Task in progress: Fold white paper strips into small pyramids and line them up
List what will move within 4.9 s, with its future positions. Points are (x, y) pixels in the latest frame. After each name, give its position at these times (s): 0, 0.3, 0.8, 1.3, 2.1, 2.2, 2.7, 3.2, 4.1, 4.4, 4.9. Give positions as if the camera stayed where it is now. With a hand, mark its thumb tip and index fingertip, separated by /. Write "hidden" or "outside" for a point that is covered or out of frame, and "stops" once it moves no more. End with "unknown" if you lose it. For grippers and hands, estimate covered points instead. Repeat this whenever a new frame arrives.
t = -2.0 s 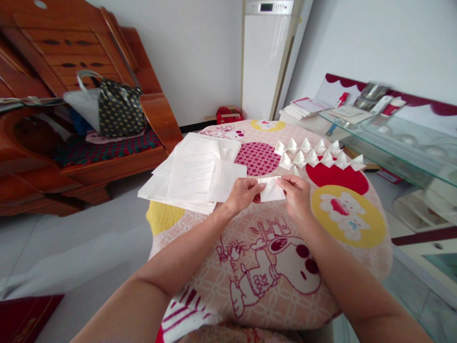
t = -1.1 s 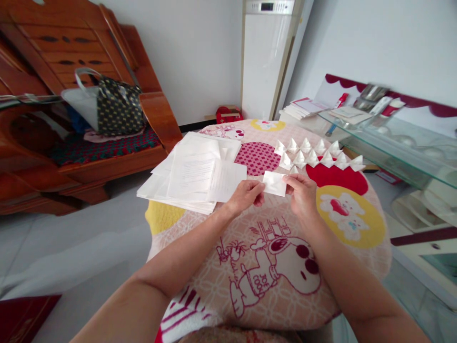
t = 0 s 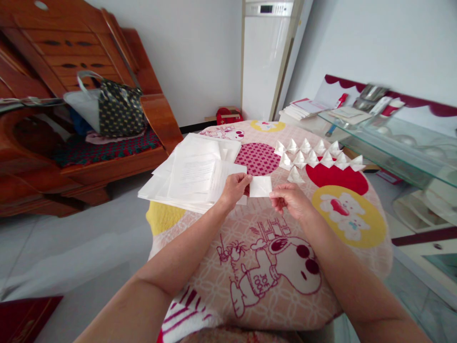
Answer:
white folded paper piece: (261, 187) (270, 194) (271, 209) stops
left hand: (255, 176)/(250, 185) (260, 191)/(265, 189) (267, 212)/(269, 219) (264, 217)/(269, 216) (262, 208)/(262, 212) (261, 208)/(262, 212) (258, 203)/(258, 205) stops
right hand: (270, 196)/(275, 201) (273, 204)/(276, 209) (270, 219)/(274, 224) (272, 218)/(271, 223) (274, 210)/(278, 211) (273, 211)/(278, 215) (275, 204)/(279, 210) stops

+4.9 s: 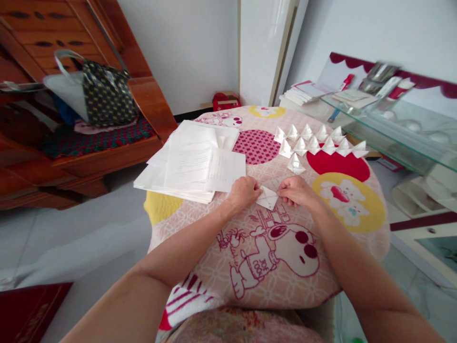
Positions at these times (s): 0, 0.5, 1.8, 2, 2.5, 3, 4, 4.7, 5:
left hand: (259, 190)/(256, 191) (259, 189)/(256, 191) (254, 197)/(254, 195) (254, 197)/(255, 195) (250, 199)/(254, 197) (249, 199)/(254, 196) (254, 199)/(262, 206) (267, 193)/(267, 192) (266, 194)/(270, 190)
right hand: (277, 194)/(280, 196) (274, 193)/(279, 195) (266, 196)/(265, 197) (264, 197)/(265, 197) (259, 197)/(262, 197) (265, 197)/(264, 197) (271, 195)/(266, 194) (281, 191)/(280, 192) (277, 186)/(280, 193)

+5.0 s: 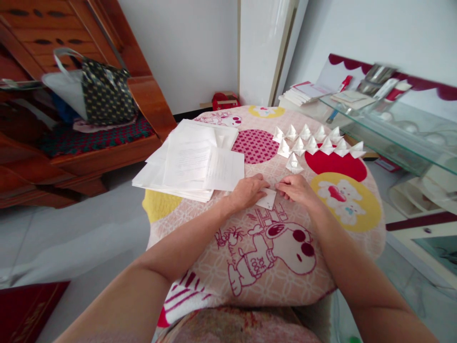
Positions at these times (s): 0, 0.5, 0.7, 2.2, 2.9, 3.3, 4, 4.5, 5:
white folded paper piece: (267, 199) (268, 179) (270, 180) (265, 196) (268, 196) (268, 196) (268, 195) (268, 195) (271, 197)
left hand: (264, 193)/(268, 190) (262, 178)/(259, 179) (265, 182)/(261, 182) (255, 200)/(262, 200) (260, 192)/(259, 195) (260, 192)/(259, 195) (260, 192)/(258, 196) (259, 191)/(260, 192) (259, 195)/(269, 203)
right hand: (275, 185)/(278, 193) (270, 183)/(273, 186) (271, 181)/(272, 184) (272, 203)/(274, 211) (273, 196)/(280, 204) (274, 198)/(281, 204) (274, 196)/(279, 204) (273, 196)/(278, 202) (276, 199)/(279, 201)

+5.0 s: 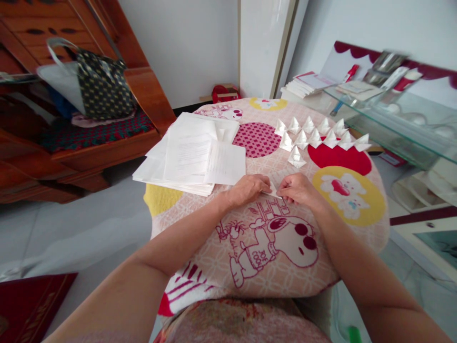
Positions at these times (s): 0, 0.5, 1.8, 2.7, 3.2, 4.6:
left hand: (260, 189)/(270, 197) (261, 190)/(271, 197) (266, 191)/(271, 197) (265, 188)/(272, 179) (266, 186)/(266, 184) (270, 185)/(269, 187)
right hand: (278, 193)/(281, 195) (278, 194)/(283, 200) (271, 195)/(274, 197) (275, 186)/(275, 186) (273, 187)/(274, 186) (273, 183)/(278, 189)

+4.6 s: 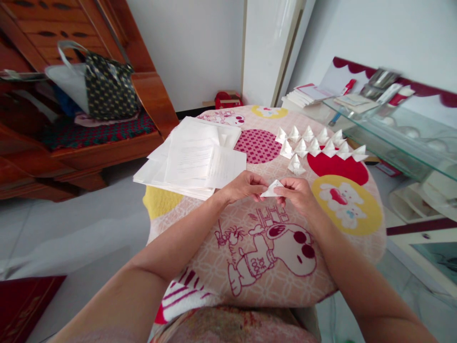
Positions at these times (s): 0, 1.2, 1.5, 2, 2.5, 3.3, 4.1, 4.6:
white folded paper piece: (273, 190) (274, 189) (274, 189) (273, 185) (272, 186) (274, 187) (277, 181) (276, 179)
left hand: (270, 192)/(269, 193) (270, 191)/(267, 184) (271, 191)/(268, 183) (271, 196)/(271, 180) (269, 197)/(270, 179) (270, 191)/(264, 193) (271, 185)/(269, 180) (270, 180)/(269, 171)
right hand: (273, 189)/(278, 196) (275, 188)/(280, 193) (274, 187)/(280, 192) (269, 187)/(276, 192) (269, 188)/(275, 192) (275, 182)/(274, 174) (275, 186)/(277, 192) (272, 185)/(274, 191)

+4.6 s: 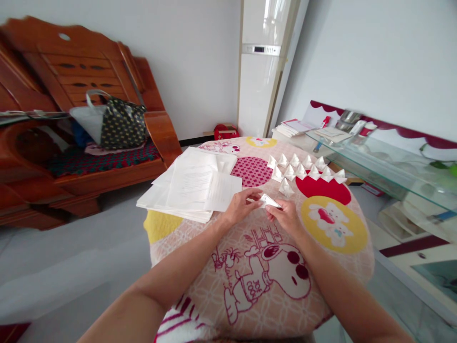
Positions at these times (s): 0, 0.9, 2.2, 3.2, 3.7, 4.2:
left hand: (263, 202)/(262, 193) (262, 204)/(265, 205) (259, 204)/(265, 205) (264, 202)/(264, 200) (263, 201)/(261, 201) (264, 199)/(260, 202)
right hand: (265, 206)/(268, 212) (265, 207)/(274, 217) (274, 198)/(268, 205) (269, 203)/(265, 206) stops

